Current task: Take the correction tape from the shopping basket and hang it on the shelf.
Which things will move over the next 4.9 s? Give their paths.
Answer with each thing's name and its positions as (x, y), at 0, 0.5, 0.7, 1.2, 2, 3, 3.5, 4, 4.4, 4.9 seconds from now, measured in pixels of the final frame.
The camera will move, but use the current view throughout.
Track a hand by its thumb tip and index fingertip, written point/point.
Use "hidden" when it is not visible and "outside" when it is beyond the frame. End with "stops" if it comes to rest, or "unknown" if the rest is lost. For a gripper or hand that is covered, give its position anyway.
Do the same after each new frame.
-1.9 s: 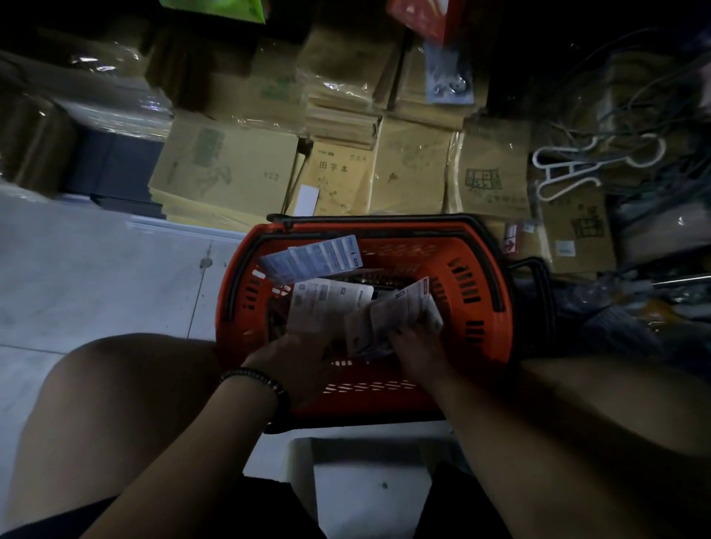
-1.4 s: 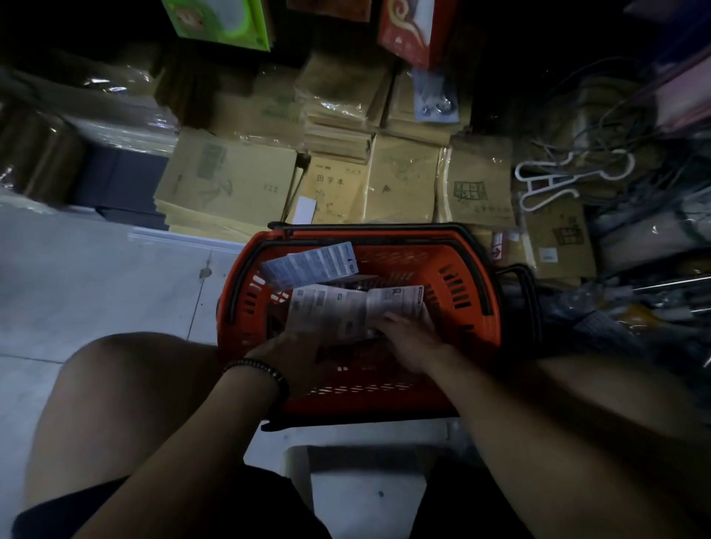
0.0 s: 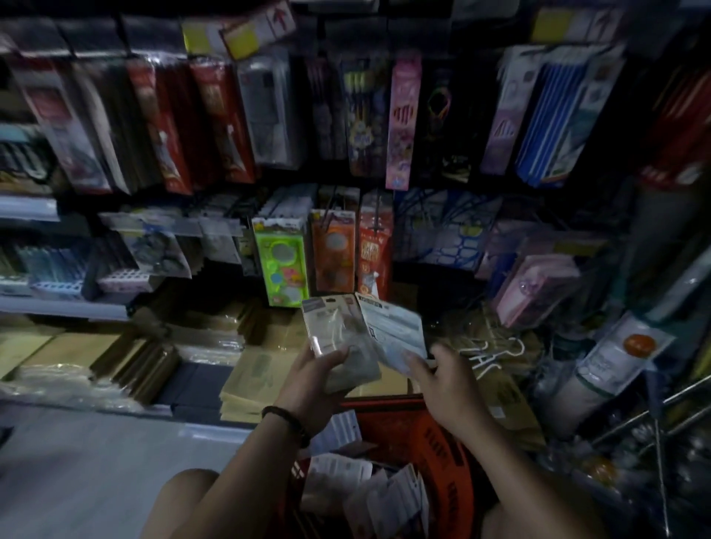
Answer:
blue 30 correction tape pack: (394, 333) (368, 262) (375, 251) (500, 101) outside outside stops
beige correction tape pack: (339, 339) (333, 269) (331, 228) (417, 106) outside outside outside outside outside outside
left hand: (349, 355)/(346, 336) (381, 290)/(366, 260) (365, 252)/(363, 226) (456, 117)/(448, 79) outside outside outside (413, 31)/(408, 2) (408, 54)/(405, 24) (354, 312)/(352, 301)
right hand: (405, 354)/(403, 358) (388, 302)/(383, 258) (398, 289)/(385, 228) (484, 145)/(518, 28) outside (427, 10)/outside outside outside outside (409, 251)/(409, 236)

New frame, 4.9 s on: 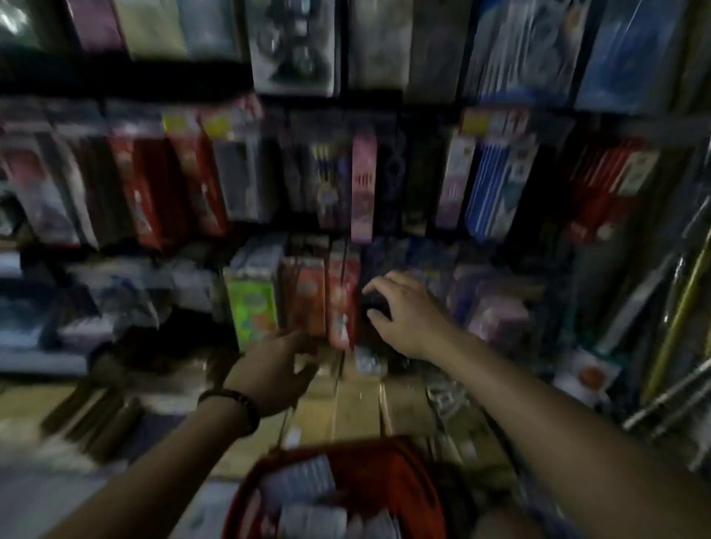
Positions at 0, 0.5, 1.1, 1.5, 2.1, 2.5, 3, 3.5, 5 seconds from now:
blue 30 correction tape pack: hidden hidden hidden hidden (348, 441) (321, 381) (288, 302) (271, 182) (294, 44)
beige correction tape pack: hidden hidden hidden hidden (327, 485) (321, 449) (312, 352) (335, 177) outside
left hand: (318, 366)/(316, 355) outside/(284, 534) outside (323, 537)/outside (312, 464)/(309, 497) (316, 436)/(327, 429) (318, 349)/(300, 329) (278, 208)/(279, 192) (289, 75)/(287, 57)
right hand: (368, 307)/(368, 292) (372, 519)/(371, 508) outside/(341, 530) outside (352, 477)/(330, 454) (349, 419)/(316, 408) (317, 406)/(318, 326) (341, 244)/(345, 167) (368, 56)/outside

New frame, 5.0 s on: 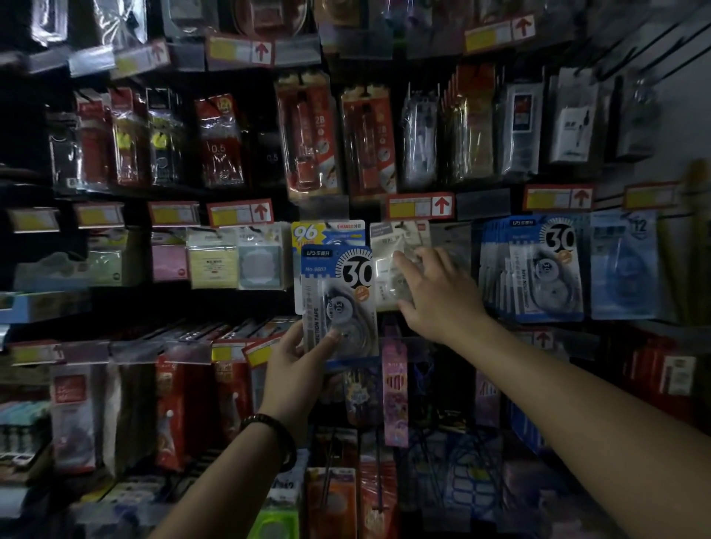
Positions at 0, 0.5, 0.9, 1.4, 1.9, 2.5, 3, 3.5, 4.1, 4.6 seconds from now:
blue 30 correction tape pack: (339, 306) (383, 298) (490, 290) (561, 270) (561, 263) (563, 267) (564, 266) (557, 266) (525, 264) (538, 281)
left hand: (335, 330)/(333, 314) (381, 323)/(380, 310) (480, 325)/(479, 303) (519, 340)/(512, 323) (522, 357)/(510, 331) (514, 372)/(508, 354) (516, 378)/(509, 363) (509, 379)/(506, 366) (490, 393)/(487, 381) outside
right hand: (399, 296)/(401, 246) (390, 358)/(394, 275) (473, 345)/(480, 263) (548, 313)/(544, 248) (554, 291)/(546, 234) (557, 293)/(553, 233) (566, 289)/(552, 233) (556, 291)/(545, 236) (529, 295)/(516, 258) (513, 457)/(507, 440)

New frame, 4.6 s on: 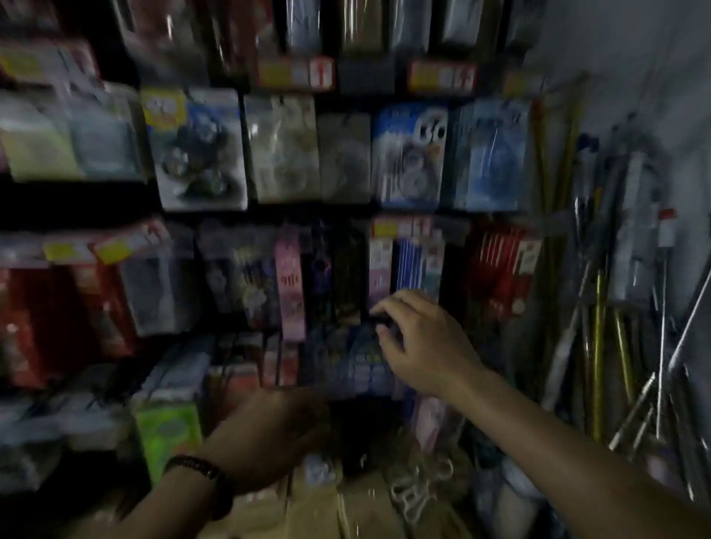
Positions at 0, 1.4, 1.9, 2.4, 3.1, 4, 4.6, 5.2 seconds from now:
beige correction tape pack: hidden hidden hidden outside outside (222, 419) (264, 144) (276, 136)
yellow 96 correction tape multipack: hidden hidden hidden hidden outside (162, 415) (168, 207) (174, 200)

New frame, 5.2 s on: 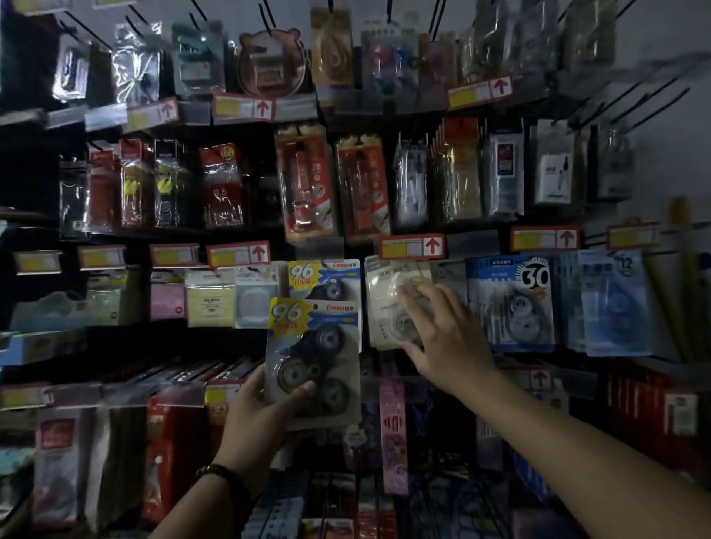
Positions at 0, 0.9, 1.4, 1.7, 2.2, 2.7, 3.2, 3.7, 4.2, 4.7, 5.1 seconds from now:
yellow 96 correction tape multipack: (314, 361) (313, 350) (314, 317) (319, 306) (315, 307) (320, 306) hidden hidden hidden hidden hidden
left hand: (314, 389)/(302, 363) (314, 371)/(307, 352) (301, 379)/(278, 352) (299, 387)/(286, 360) (300, 389)/(294, 366) (298, 412)/(295, 392) outside outside outside outside outside
right hand: (403, 349)/(406, 291) (317, 403)/(323, 314) (313, 371)/(313, 292) (324, 355)/(318, 283) (311, 352)/(312, 281) (321, 356)/(315, 306) outside outside outside outside outside

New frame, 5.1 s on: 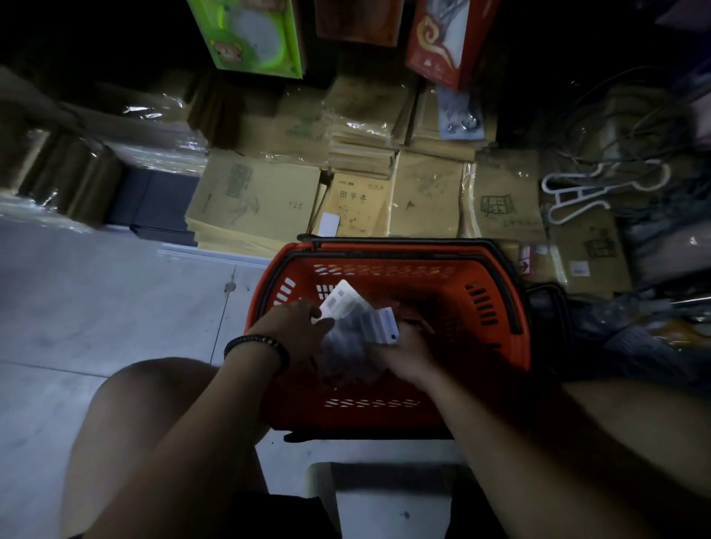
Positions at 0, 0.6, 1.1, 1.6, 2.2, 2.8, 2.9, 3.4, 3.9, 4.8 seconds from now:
yellow 96 correction tape multipack: (344, 306) (363, 275) (447, 185) hidden hidden hidden hidden hidden hidden hidden
light blue 12 correction tape pack: (358, 339) (421, 361) outside hidden hidden hidden hidden hidden hidden hidden
left hand: (329, 318)/(319, 321) (317, 254)/(383, 270) (486, 334)/(458, 187) unknown
right hand: (365, 348)/(371, 334) (389, 361)/(398, 289) (398, 341)/(648, 66) unknown

